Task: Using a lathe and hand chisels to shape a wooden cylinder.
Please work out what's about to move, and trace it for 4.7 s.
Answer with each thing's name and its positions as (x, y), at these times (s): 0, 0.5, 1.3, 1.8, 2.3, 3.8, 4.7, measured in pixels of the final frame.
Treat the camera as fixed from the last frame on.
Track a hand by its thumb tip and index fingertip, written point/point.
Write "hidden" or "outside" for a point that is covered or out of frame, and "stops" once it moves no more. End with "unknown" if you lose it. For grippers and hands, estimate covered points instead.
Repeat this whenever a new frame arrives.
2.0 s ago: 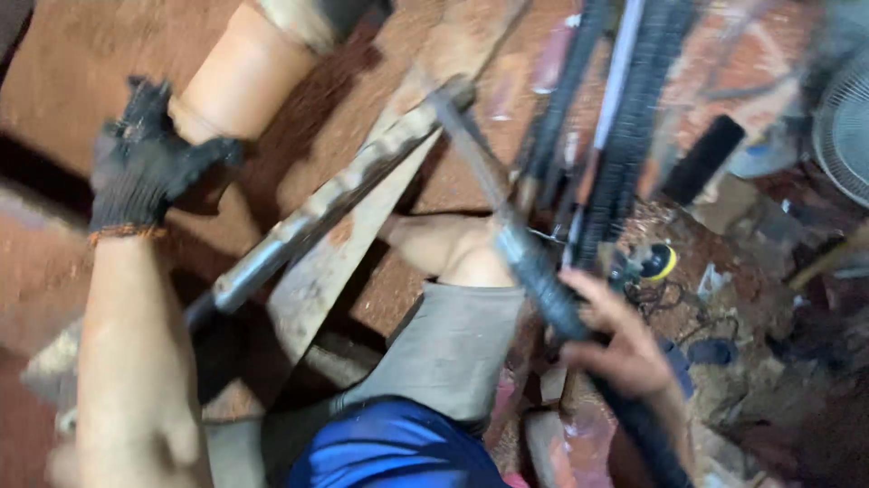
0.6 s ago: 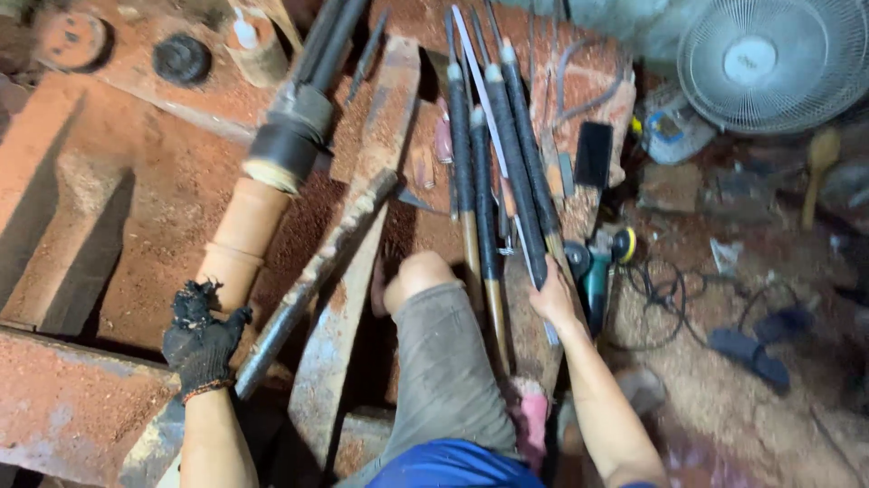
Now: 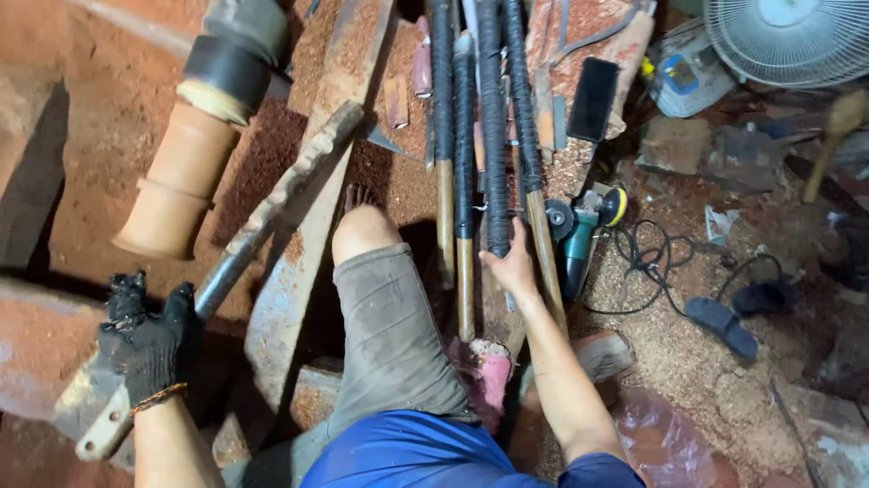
chisel with long black-wrapped handle: (494, 136) (469, 147) stops
pointed chisel with metal collar and black grip: (530, 156) (506, 161) (531, 114) (552, 212) (447, 236) (377, 262) (376, 263)
left hand: (188, 295)/(143, 288) (185, 321)/(151, 317) (197, 271)/(137, 246) (236, 241)/(197, 232) (276, 269)/(258, 255) (269, 258)/(260, 242) (264, 259)/(262, 246)
right hand: (484, 254)/(515, 217) (505, 227)/(520, 209) (548, 157)/(544, 158) (559, 209)/(529, 204) (479, 276)/(470, 248) (449, 272)/(408, 229) (448, 271)/(409, 230)

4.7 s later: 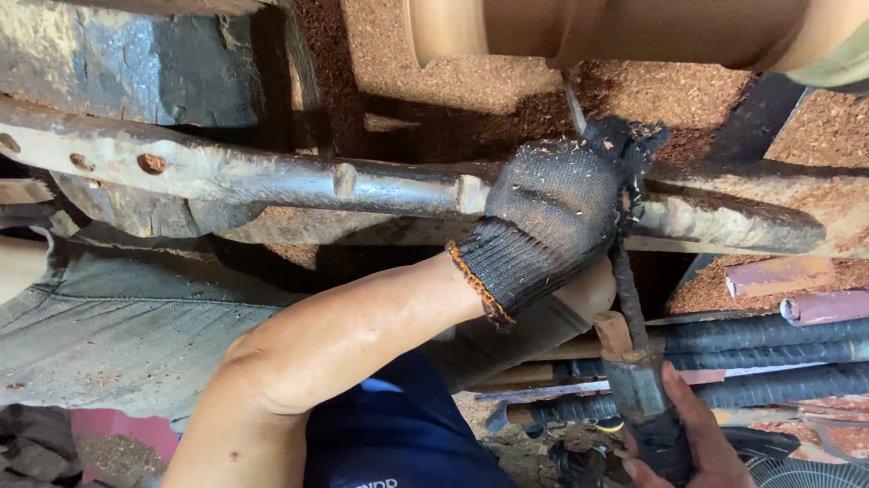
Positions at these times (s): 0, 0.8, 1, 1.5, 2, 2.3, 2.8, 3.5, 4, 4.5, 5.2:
left hand: (618, 176)/(636, 138) (620, 182)/(652, 133) (622, 179)/(650, 137) (624, 183)/(646, 139) (618, 180)/(634, 147) (620, 178)/(649, 129) (614, 178)/(628, 152) (615, 177)/(644, 126) (616, 179)/(631, 150) (620, 179)/(628, 156) (615, 183)/(637, 148)
right hand: (631, 455)/(670, 373) (635, 453)/(668, 369) (636, 454)/(669, 370) (635, 454)/(669, 367) (633, 456)/(665, 372) (632, 455)/(664, 370) (631, 455)/(663, 370) (629, 457)/(661, 374) (628, 454)/(660, 372) (628, 455)/(656, 371) (623, 449)/(649, 364)

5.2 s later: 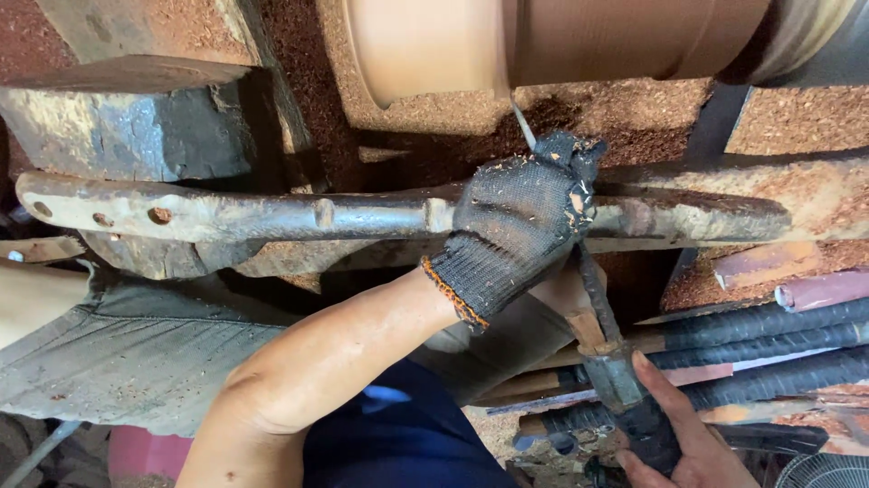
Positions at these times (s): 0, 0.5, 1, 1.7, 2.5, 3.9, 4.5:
pointed chisel with metal collar and black grip: (611, 373) (612, 374) (608, 373) (604, 366) (602, 368) (597, 362) (560, 428)
left hand: (569, 197)/(587, 163) (574, 192)/(578, 170) (570, 195)/(582, 168) (565, 201)/(573, 172) (568, 198)/(579, 168) (570, 194)/(580, 166) (525, 217)/(523, 198)
right hand: (624, 454)/(644, 367) (624, 455)/(642, 367) (617, 451)/(632, 359) (619, 453)/(634, 364) (615, 453)/(630, 361) (604, 440)/(625, 349) outside/(585, 435)

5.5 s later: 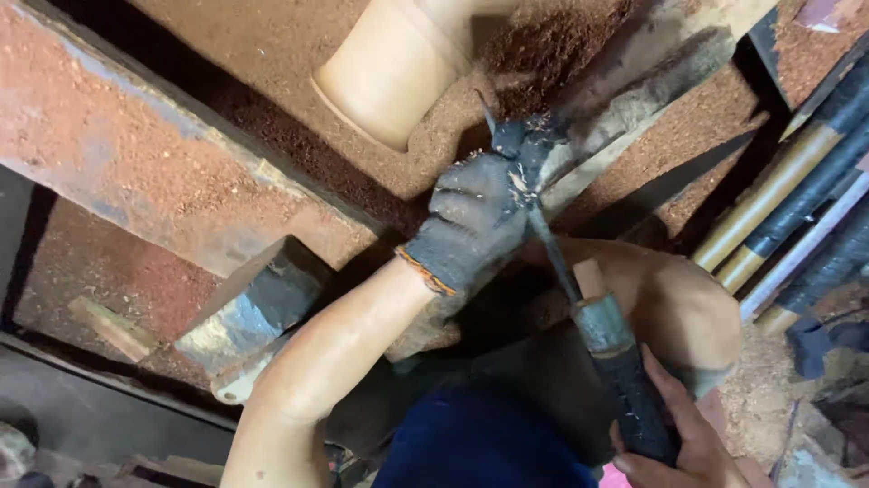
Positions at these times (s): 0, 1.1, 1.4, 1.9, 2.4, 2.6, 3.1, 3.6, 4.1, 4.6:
pointed chisel with metal collar and black grip: (602, 325) (583, 322) (583, 328) (580, 326) (583, 324) (584, 319) (588, 318) (583, 314) stops
left hand: (492, 169)/(476, 162) (500, 185)/(520, 141) (470, 197)/(485, 164) (435, 218)/(445, 194) (437, 221)/(447, 198) (437, 222)/(447, 199) (440, 225)/(449, 204) (443, 236)/(451, 215) (438, 247)/(445, 227) (448, 235)/(456, 213)
right hand: (622, 469)/(642, 364) (604, 444)/(628, 361) (604, 453)/(630, 364) (599, 441)/(622, 354) (604, 441)/(626, 353) (611, 440)/(630, 351) (616, 447)/(634, 353) (608, 442)/(627, 347) (605, 445)/(629, 353) (611, 436)/(628, 344)

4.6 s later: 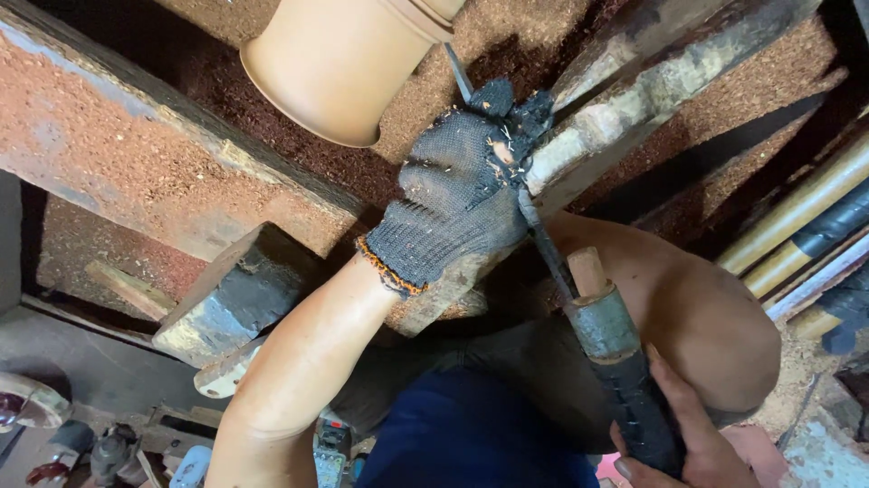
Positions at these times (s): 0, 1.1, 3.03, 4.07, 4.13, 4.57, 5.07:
pointed chisel with metal collar and black grip: (602, 323) (605, 334) (673, 315) (605, 337) (603, 337) (597, 331) (599, 329)
left hand: (456, 236)/(464, 213) (514, 181)/(528, 145) (533, 160)/(517, 145) (521, 155)/(516, 144) (522, 151)/(515, 145) (513, 160)/(522, 137) (510, 163)/(525, 138)
right hand: (622, 457)/(647, 361) (625, 461)/(657, 367) (758, 455)/(755, 392) (674, 379)/(639, 396) (674, 382)/(632, 397) (625, 463)/(653, 371) (633, 463)/(660, 365)

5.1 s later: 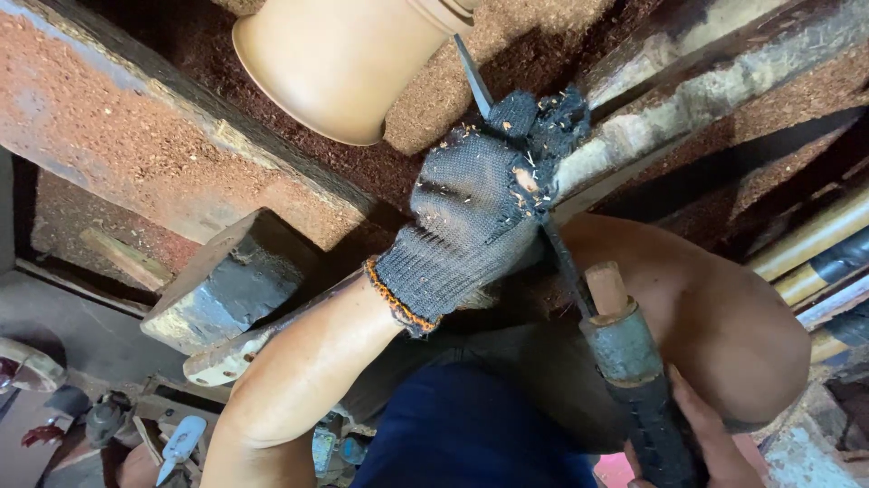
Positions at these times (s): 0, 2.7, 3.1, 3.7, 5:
pointed chisel with metal collar and black grip: (621, 344) (768, 279) (761, 324) (638, 351) (625, 348)
left hand: (552, 158)/(571, 131) outside/(426, 36) unknown
right hand: (633, 476)/(670, 379) (842, 351)/(808, 340) (847, 342)/(798, 356) (696, 466)/(712, 354) (674, 466)/(694, 358)

